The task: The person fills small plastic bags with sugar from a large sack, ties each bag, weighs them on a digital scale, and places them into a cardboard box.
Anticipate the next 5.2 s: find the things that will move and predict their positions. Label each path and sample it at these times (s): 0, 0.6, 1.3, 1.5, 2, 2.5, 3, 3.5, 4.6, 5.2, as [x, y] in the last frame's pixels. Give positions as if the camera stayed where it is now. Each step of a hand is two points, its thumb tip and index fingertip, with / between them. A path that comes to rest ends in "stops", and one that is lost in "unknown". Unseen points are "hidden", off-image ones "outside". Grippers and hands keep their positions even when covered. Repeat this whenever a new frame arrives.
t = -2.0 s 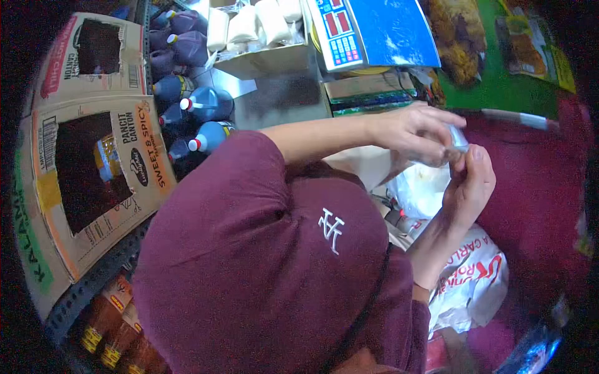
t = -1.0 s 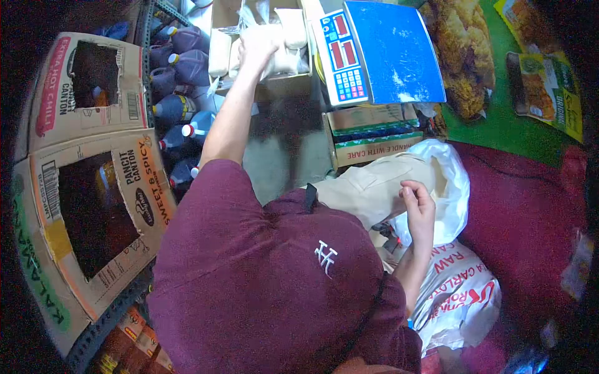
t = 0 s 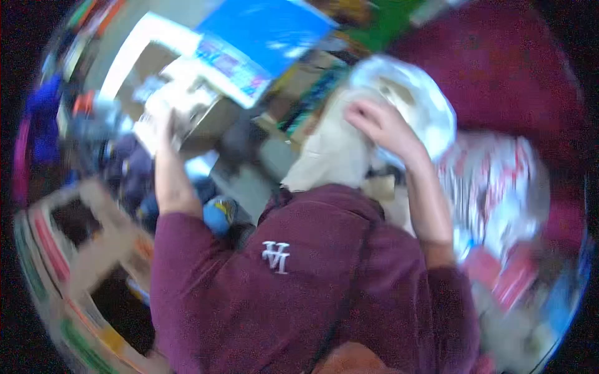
tied plastic bag of sugar: [168, 101] [169, 109] [169, 118] stops
small clear plastic bag: hidden hidden hidden hidden hidden [537, 210] [430, 159] [434, 173] [457, 119] [439, 61]
cut plastic bottle scoop: hidden hidden [408, 114] [408, 114] [408, 114] [408, 114] [408, 114] [408, 114] [408, 114] [398, 102]
left hand: [179, 103]/[156, 99] [194, 103]/[167, 101] [218, 106]/[184, 101] [321, 97]/[302, 68] [395, 111]/[400, 95] [393, 111]/[396, 95] [443, 140]/[444, 123] [443, 165]/[457, 146] [454, 104]/[462, 101] [433, 57]/[440, 54]
right hand: [350, 116]/[350, 112] outside [429, 156]/[421, 154] [463, 211]/[460, 205] [499, 215]/[499, 216] [544, 205]/[544, 204] [417, 191]/[418, 187] [456, 176]/[455, 163] [472, 118]/[476, 120] [395, 102]/[394, 101]

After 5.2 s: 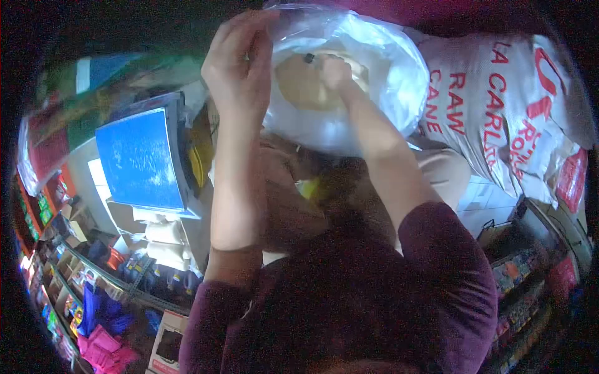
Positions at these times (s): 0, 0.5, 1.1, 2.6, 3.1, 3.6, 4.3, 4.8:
small clear plastic bag: [278, 23] [288, 27] [274, 52] [257, 54] [264, 55] [300, 92] [349, 122] [366, 147]
cut plastic bottle scoop: [328, 64] [329, 63] [331, 75] [334, 75] [336, 72] [348, 89] [372, 110] [388, 125]
left hand: [262, 31]/[265, 14] [267, 29]/[268, 13] [257, 27]/[266, 18] [242, 35]/[247, 23] [248, 40]/[258, 27] [276, 91]/[287, 83] [339, 116]/[368, 79] [357, 139]/[398, 125]
right hand: [324, 67]/[323, 64] [307, 67]/[315, 54] [322, 77]/[327, 58] [338, 73]/[332, 63] [316, 99]/[311, 86] [366, 107]/[370, 77] [385, 124]/[393, 87] [384, 137]/[394, 102]

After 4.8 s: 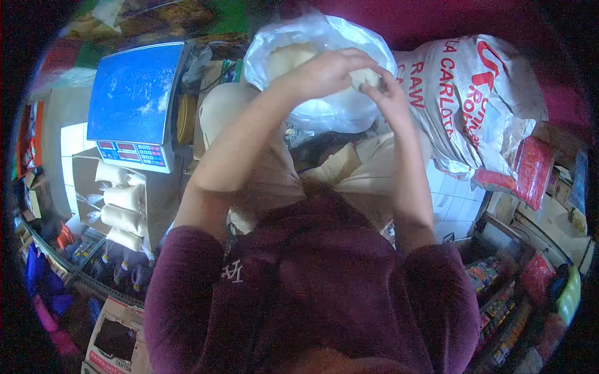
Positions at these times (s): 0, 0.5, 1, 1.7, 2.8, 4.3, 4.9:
small clear plastic bag: [351, 82] [357, 78] [359, 70] [347, 72] [313, 67] [300, 39] [302, 13]
cut plastic bottle scoop: [366, 79] [370, 70] [375, 58] [383, 72] [345, 71] [330, 73] [315, 71]
left hand: [345, 76]/[376, 66] [351, 67]/[372, 58] [359, 60]/[379, 46] [350, 63]/[364, 45] [304, 61]/[314, 51] [299, 19]/[304, 4] [295, 9]/outside
right hand: [363, 87]/[370, 67] [378, 77]/[379, 59] [381, 68]/[387, 49] [395, 86]/[402, 70] [356, 88]/[365, 70] [341, 73]/[340, 61] [299, 85]/[301, 77]

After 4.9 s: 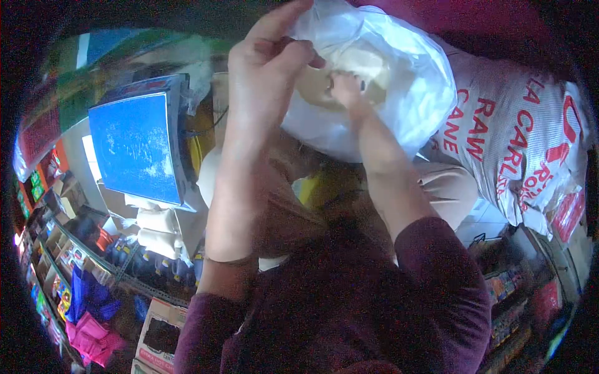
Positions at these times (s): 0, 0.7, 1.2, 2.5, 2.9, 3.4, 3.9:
small clear plastic bag: [320, 45] [342, 81] [367, 111] [329, 67] [337, 68] [334, 82] [362, 108]
cut plastic bottle scoop: [352, 71] [407, 95] [407, 91] [370, 82] [351, 83] [394, 78] [391, 74]
left hand: [305, 42]/[304, 3] [332, 69]/[340, 32] [362, 101]/[377, 55] [322, 56]/[321, 18] [322, 60]/[328, 21] [325, 67]/[331, 32] [353, 86]/[365, 44]
right hand: [332, 91]/[335, 78] [423, 122]/[432, 84] [421, 98]/[426, 61] [369, 90]/[369, 87] [330, 100]/[326, 84] [413, 102]/[414, 66] [409, 80]/[414, 43]

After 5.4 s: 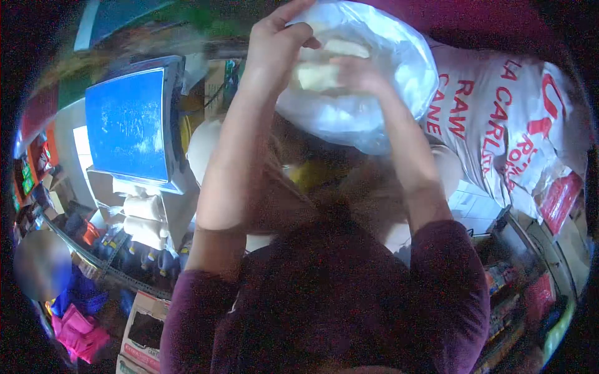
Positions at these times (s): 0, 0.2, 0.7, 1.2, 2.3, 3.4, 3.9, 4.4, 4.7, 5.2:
small clear plastic bag: [316, 43] [319, 52] [343, 73] [347, 80] [328, 74] [356, 113] [269, 90] [124, 134] [100, 147] [102, 140]
cut plastic bottle scoop: [324, 77] [365, 50] [370, 17] [386, 18] [368, 62] [354, 67] stops
left hand: [307, 30]/[308, 2] [307, 33]/[307, 1] [329, 50]/[335, 18] [341, 57]/[346, 20] [326, 55]/[331, 24] [372, 66]/[364, 59] [122, 106]/[144, 78] [31, 181]/[34, 175] [94, 161]/[98, 154] [113, 153]/[112, 147]
right hand: [339, 82]/[328, 64] [384, 72]/[380, 46] [398, 41]/[403, 27] [426, 57]/[424, 28] [380, 105]/[383, 73] [414, 132]/[405, 120] [455, 154]/[478, 121] [431, 157]/[435, 134] [407, 152]/[407, 132] [395, 155]/[393, 136]

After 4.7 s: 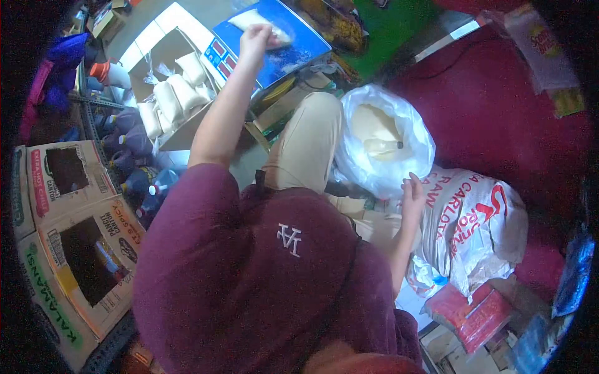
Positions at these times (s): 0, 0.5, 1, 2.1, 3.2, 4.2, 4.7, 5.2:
small clear plastic bag: [259, 26] [260, 26] [265, 34] [273, 41] stops
cut plastic bottle scoop: [383, 147] [383, 147] [383, 147] [384, 145] [346, 76] [300, 60] [285, 53] [302, 62]
left hand: [269, 24]/[270, 26] [275, 38]/[269, 36] [289, 63]/[266, 59] [354, 129]/[361, 105] [341, 123]/[342, 116] [334, 121]/[338, 104] [335, 122]/[337, 101] [332, 118]/[334, 106]
right hand: [406, 182]/[410, 174] [399, 180]/[402, 173] [396, 177]/[399, 169] [388, 146]/[388, 145] [352, 100]/[365, 83] [302, 67]/[309, 53] [286, 60]/[295, 46] [302, 71]/[312, 55]

